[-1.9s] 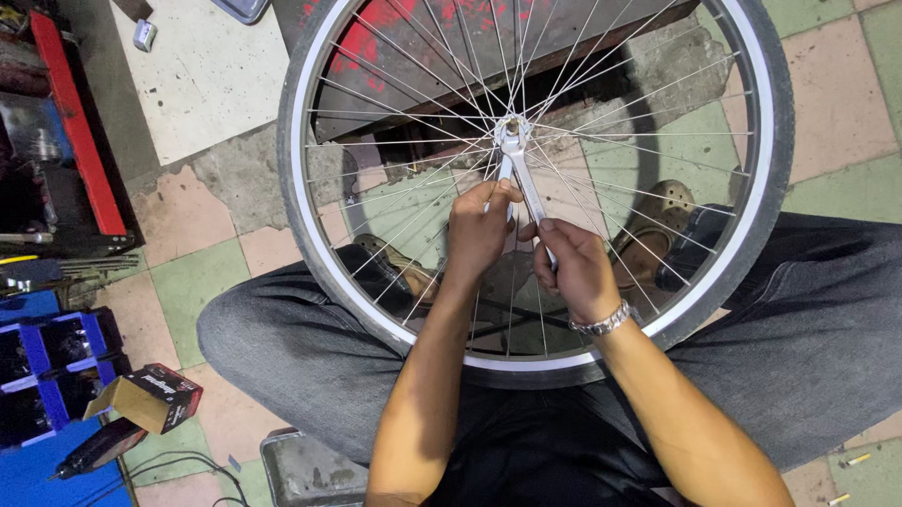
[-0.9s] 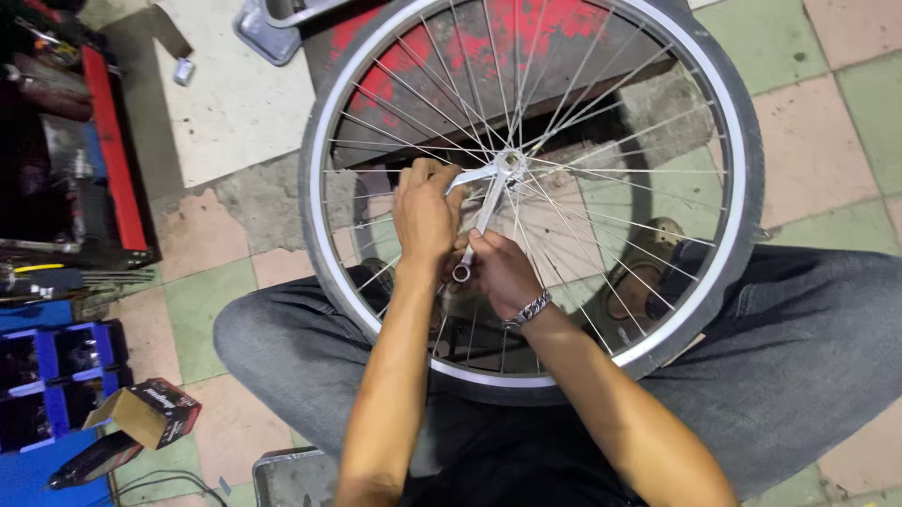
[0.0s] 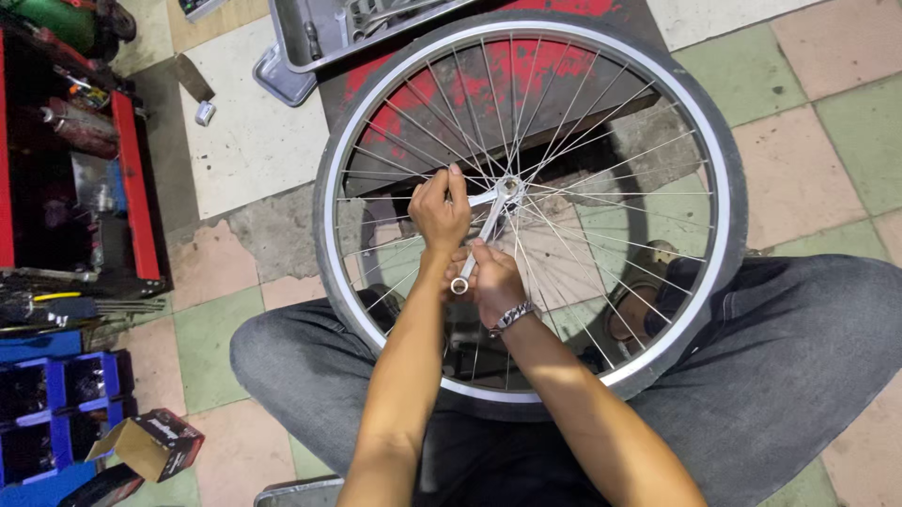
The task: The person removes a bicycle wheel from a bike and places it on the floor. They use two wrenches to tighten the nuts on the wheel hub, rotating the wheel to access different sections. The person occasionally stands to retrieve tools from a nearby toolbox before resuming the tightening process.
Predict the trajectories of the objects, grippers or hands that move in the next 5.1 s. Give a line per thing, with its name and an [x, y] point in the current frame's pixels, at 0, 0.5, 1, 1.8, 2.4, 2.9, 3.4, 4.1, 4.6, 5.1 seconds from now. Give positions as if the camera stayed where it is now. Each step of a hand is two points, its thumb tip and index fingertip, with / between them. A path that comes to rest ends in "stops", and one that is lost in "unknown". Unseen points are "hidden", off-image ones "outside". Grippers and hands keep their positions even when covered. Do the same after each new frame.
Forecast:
bicycle wheel: [527, 204] [527, 204] [518, 189] [490, 199] [491, 200] [491, 200] [518, 238] [515, 235] [500, 187] [580, 199]
short flat double open-ended cone wrench: [468, 201] [469, 197] [465, 191] [452, 212] [465, 220] [479, 310] [359, 177] [314, 28] stops
long silver combination wrench: [482, 239] [489, 235] [490, 227] [578, 304] [564, 290] [522, 280] [359, 159] [299, 18] stops
left hand: [454, 168]/[453, 191] [416, 154]/[436, 166] [411, 136]/[431, 161] [446, 188]/[452, 165] [467, 201]/[452, 197] [490, 259]/[482, 258] [399, 151]/[393, 147] [327, 111]/[311, 95] [457, 231]/[440, 186] [477, 233]/[458, 200]
right hand: [479, 241]/[459, 257] [493, 230]/[464, 252] [481, 229]/[471, 252] [566, 311]/[558, 344] [556, 292]/[546, 326] [526, 279]/[518, 313] [489, 308]/[492, 315] [532, 325]/[537, 315] [632, 291]/[625, 286] [883, 344]/[832, 303]

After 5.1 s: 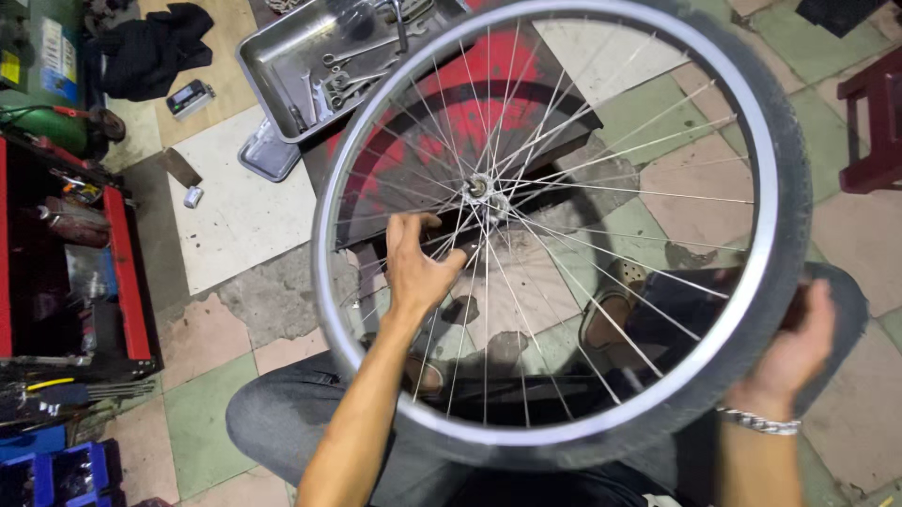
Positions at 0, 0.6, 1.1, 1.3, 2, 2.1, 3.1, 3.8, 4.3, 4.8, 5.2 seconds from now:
bicycle wheel: [543, 218] [538, 251] [528, 264] [531, 259] [541, 279] [540, 280] [537, 282] [519, 325] [455, 248] [455, 228] [495, 310]
short flat double open-ended cone wrench: [320, 99] [320, 99] [320, 99] [320, 99] [320, 99] [320, 99] [320, 99] [320, 99] [320, 99] [324, 161] [327, 208]
long silver combination wrench: [309, 96] [309, 96] [309, 96] [309, 96] [309, 96] [309, 96] [309, 96] [309, 96] [309, 96] [327, 152] [340, 194]
left hand: [455, 254]/[434, 226] [483, 269]/[452, 249] [491, 275]/[462, 263] [489, 276]/[461, 262] [503, 258]/[514, 248] [501, 260]/[517, 250] [510, 266]/[513, 256] [359, 227]/[353, 226] [335, 169]/[321, 171] [325, 163]/[307, 166] [363, 228]/[368, 212]
right hand: [820, 286]/[768, 261] [507, 261]/[539, 249] [513, 239]/[496, 246] [517, 254]/[504, 245] [523, 294]/[508, 285] [522, 295]/[511, 289] [521, 296]/[507, 284] [445, 303]/[443, 276] [399, 299]/[393, 276] [407, 292]/[401, 270] [439, 268]/[428, 254]

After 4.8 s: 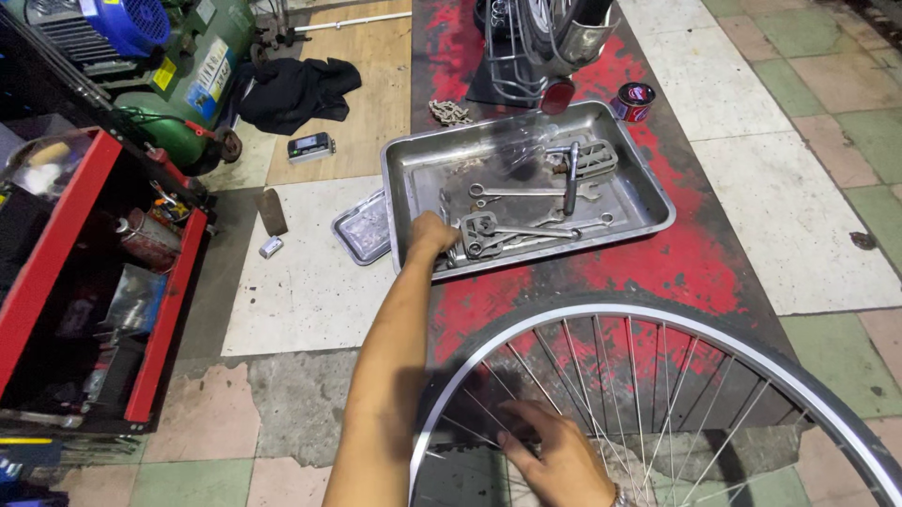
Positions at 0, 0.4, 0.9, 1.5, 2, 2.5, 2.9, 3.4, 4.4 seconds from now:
bicycle wheel: [648, 458] outside [672, 505] stops
short flat double open-ended cone wrench: [549, 323] [503, 364] outside outside outside outside outside outside outside
long silver combination wrench: [552, 310] [521, 351] outside outside outside outside outside outside outside
left hand: [456, 237]/[437, 232] [488, 345]/[498, 328] outside outside [606, 495]/outside [613, 464]/[606, 482] [616, 460]/[606, 476] [659, 480]/[673, 505] [619, 472]/[621, 497]
right hand: [503, 439]/[502, 404] [566, 448]/[552, 416] outside outside outside outside outside outside outside

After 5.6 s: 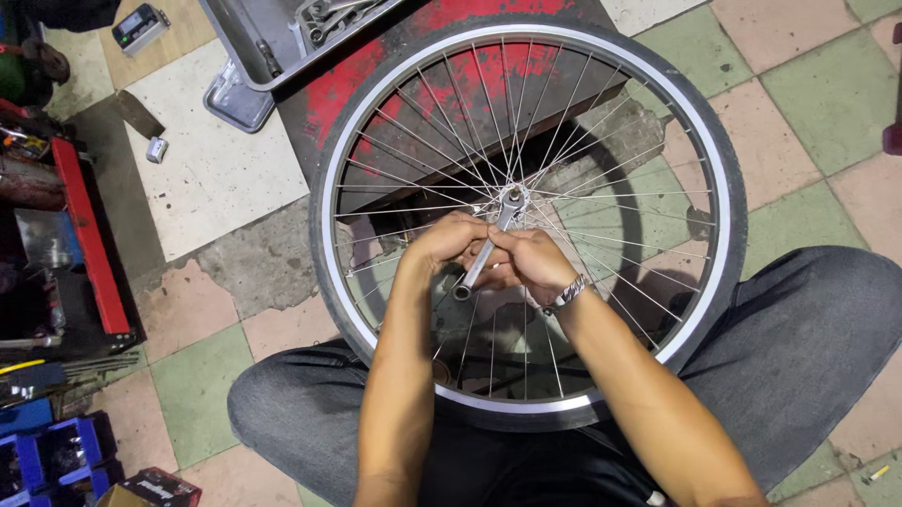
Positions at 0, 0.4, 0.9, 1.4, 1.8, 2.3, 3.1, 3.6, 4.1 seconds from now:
long silver combination wrench: [488, 245] [528, 243] [546, 239] [576, 216] [522, 144] [549, 241] [497, 125] [481, 229] [526, 260]
left hand: [488, 230]/[490, 242] [493, 222]/[500, 239] [494, 217]/[495, 241] [493, 212]/[493, 231] [492, 217]/[492, 235] [492, 216]/[493, 237] [491, 215]/[491, 234] [479, 220]/[489, 224] [494, 210]/[492, 231]
right hand: [495, 229]/[479, 247] [523, 231]/[519, 260] [543, 243]/[540, 262] [606, 214]/[598, 222] [513, 117]/[527, 104] [549, 258]/[531, 247] [491, 152]/[502, 133] [498, 226]/[476, 210] [495, 253]/[500, 223]

